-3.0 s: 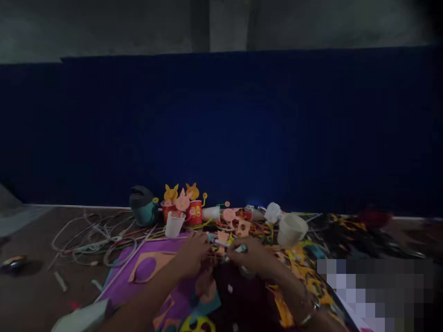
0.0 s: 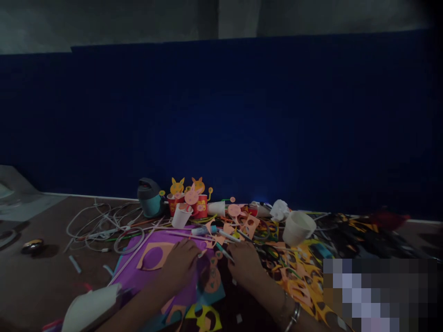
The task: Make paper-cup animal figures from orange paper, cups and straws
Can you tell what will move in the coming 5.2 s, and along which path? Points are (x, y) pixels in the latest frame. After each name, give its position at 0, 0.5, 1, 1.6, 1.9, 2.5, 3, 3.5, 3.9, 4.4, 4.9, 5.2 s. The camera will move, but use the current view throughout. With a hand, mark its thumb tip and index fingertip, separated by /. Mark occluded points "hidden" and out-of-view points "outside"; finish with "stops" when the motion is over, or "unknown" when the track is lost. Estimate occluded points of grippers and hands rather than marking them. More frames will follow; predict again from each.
white marker with teal cap: (228, 255) (227, 240) (228, 231) (236, 245) (235, 247) (223, 241) (220, 247) (220, 249) (220, 249) (220, 248) stops
left hand: (197, 257)/(202, 260) (199, 271)/(204, 271) (188, 264)/(199, 260) (216, 255)/(223, 253) (216, 259)/(222, 256) (192, 288)/(204, 272) (195, 287)/(207, 267) stops
right hand: (233, 260)/(229, 254) (232, 243)/(228, 239) (231, 242)/(221, 235) (229, 249)/(223, 250) (227, 237)/(222, 249) (214, 237)/(217, 243) (212, 246)/(215, 251) (213, 252)/(214, 254) (213, 251)/(214, 253) (212, 248)/(213, 252) (212, 245)/(214, 250) (213, 244)/(214, 250)

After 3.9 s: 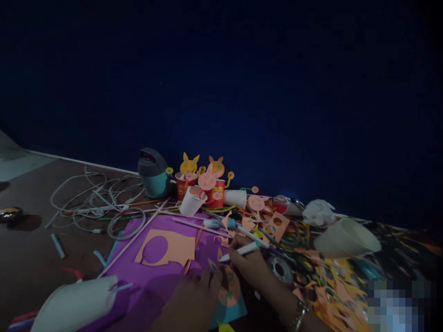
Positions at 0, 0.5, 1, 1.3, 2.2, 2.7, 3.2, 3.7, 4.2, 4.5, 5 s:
right hand: (230, 251)/(233, 256) (230, 248)/(232, 254) (231, 245)/(232, 252) (231, 244)/(232, 252) (232, 239)/(234, 249) (233, 241)/(235, 250) (234, 245)/(235, 251) (236, 248)/(238, 254) (235, 245)/(236, 251) (236, 248)/(237, 253) (236, 251)/(239, 256)

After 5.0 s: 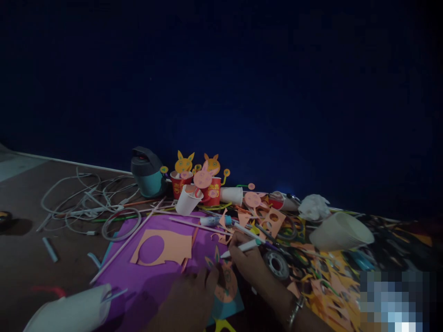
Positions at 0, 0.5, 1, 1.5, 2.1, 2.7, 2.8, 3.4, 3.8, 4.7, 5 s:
white marker with teal cap: (241, 249) (240, 250) (241, 250) (240, 250) (254, 245) (245, 292) (249, 310) (286, 257) (309, 271) (269, 308) (267, 305)
left hand: (200, 292)/(217, 266) (203, 278)/(215, 259) (205, 271)/(217, 258) (204, 270)/(219, 256) (201, 266)/(213, 250) (210, 278)/(211, 242) (214, 289)/(217, 249) (228, 252)/(222, 221) (226, 259)/(230, 239) (214, 271)/(213, 279) (204, 280)/(217, 280)
right hand: (232, 248)/(235, 253) (232, 249)/(236, 255) (231, 251)/(233, 256) (229, 250)/(231, 255) (239, 237)/(244, 246) (222, 274)/(223, 277) (219, 286)/(221, 288) (270, 227)/(263, 235) (264, 240)/(261, 244) (253, 298)/(244, 264) (276, 276)/(260, 264)

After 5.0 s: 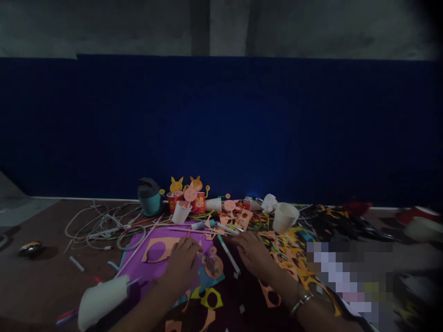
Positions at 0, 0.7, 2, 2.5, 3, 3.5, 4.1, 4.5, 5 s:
left hand: (195, 256)/(204, 256) (222, 320)/(224, 313) (194, 268)/(203, 256) (177, 262)/(184, 249) (204, 268)/(210, 258) (199, 260)/(208, 255) (202, 259)/(207, 255) (201, 263)/(207, 259) (199, 268)/(208, 254)
right hand: (240, 247)/(231, 242) (263, 232)/(255, 229) (254, 243)/(247, 241) (241, 243)/(236, 244) (219, 262)/(223, 255) (218, 267)/(221, 260) (218, 260)/(221, 259) stops

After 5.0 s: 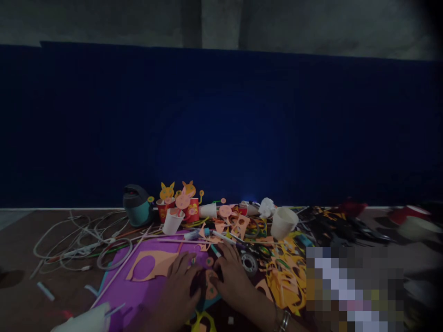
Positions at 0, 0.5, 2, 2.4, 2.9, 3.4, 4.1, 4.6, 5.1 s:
round orange paper animal face: (210, 285) (209, 283) (183, 253) (190, 260) (191, 261) (190, 260) (195, 275) (197, 281) (196, 281)
left hand: (192, 286)/(203, 270) (195, 282)/(202, 275) (179, 256)/(179, 257) (187, 257)/(189, 258) (188, 258)/(190, 260) (188, 259)/(187, 260) (192, 271)/(196, 262) (194, 276)/(200, 267) (199, 267)/(202, 264)
right hand: (214, 276)/(215, 271) (216, 273)/(214, 272) (196, 263)/(193, 253) (201, 236)/(202, 234) (200, 237)/(202, 236) (203, 240)/(202, 237) (212, 240)/(206, 239) (249, 233)/(250, 234) (243, 204)/(240, 207)

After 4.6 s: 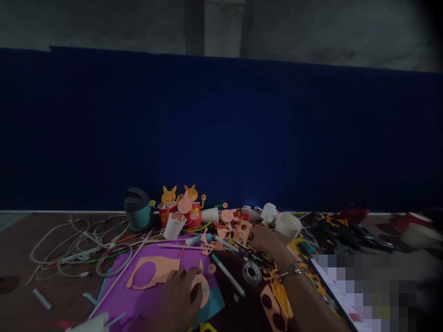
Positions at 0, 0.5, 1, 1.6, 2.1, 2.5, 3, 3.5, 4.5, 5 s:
clear tape roll: (245, 213) (244, 208) (218, 224) (217, 223) (218, 224) (221, 228) (245, 218) (245, 213) stops
left hand: (197, 284)/(202, 275) (202, 275)/(205, 272) (213, 235)/(214, 218) (211, 231)/(212, 233) (212, 231)/(213, 235) (213, 234)/(214, 238) (206, 225)/(206, 229) (213, 231)/(213, 235) (202, 254)/(198, 253) (207, 254)/(205, 257)
right hand: (253, 240)/(254, 241) (247, 210)/(244, 213) (223, 233)/(220, 234) (220, 232)/(220, 242) (220, 234)/(228, 246) (220, 235)/(227, 246) (237, 228)/(237, 232) (217, 234)/(216, 236) (216, 238)/(216, 242) (213, 244)/(213, 247)

